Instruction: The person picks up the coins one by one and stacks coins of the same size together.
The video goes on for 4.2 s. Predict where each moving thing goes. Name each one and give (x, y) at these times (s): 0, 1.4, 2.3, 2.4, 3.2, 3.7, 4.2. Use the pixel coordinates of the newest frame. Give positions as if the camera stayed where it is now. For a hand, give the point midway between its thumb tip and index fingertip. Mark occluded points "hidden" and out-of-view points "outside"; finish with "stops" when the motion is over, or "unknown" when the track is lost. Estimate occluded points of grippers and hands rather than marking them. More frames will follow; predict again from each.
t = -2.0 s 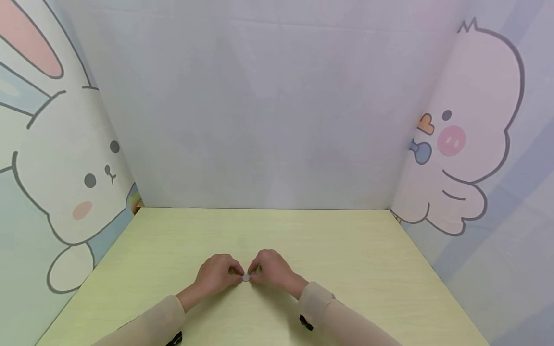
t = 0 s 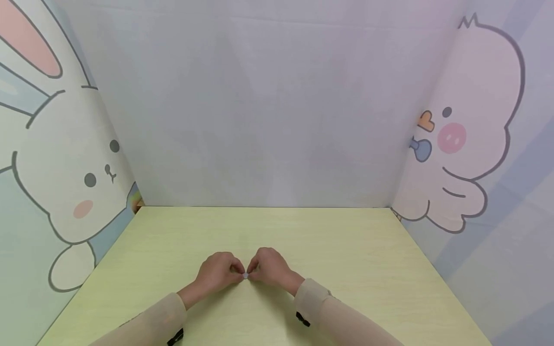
large silver coin: hidden hidden (268, 257) (268, 257) (269, 259) (271, 263) (274, 270)
right hand: (246, 279) (254, 273) (271, 260) (270, 260) (268, 262) (272, 267) (274, 273)

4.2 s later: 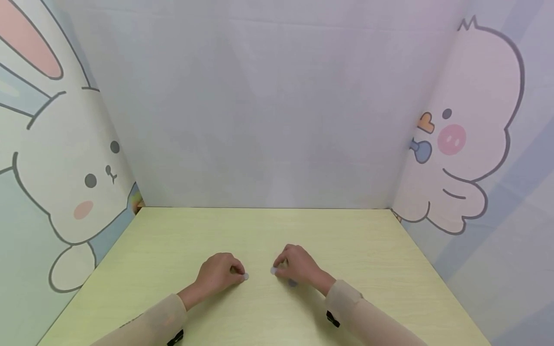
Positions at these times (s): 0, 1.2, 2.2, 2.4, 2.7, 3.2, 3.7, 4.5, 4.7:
left hand: (243, 281) (243, 282) (244, 282) (244, 281) (246, 278) (259, 275) (268, 278) (274, 278) (274, 278)

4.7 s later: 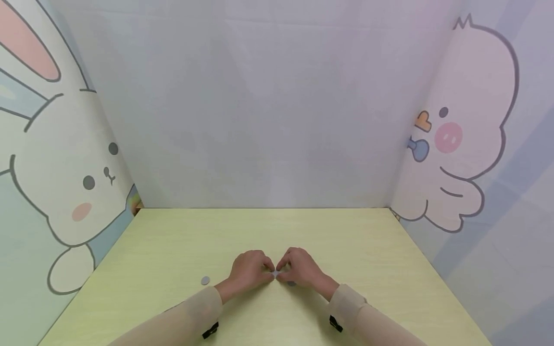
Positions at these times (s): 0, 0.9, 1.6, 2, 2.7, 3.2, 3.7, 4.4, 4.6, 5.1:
large silver coin: (292, 284) (292, 284) (291, 282) (291, 283) (290, 281) (289, 281) (286, 275) (277, 273) stops
right hand: (276, 279) (289, 281) (292, 287) (291, 286) (290, 286) (290, 285) (286, 280) (276, 278) stops

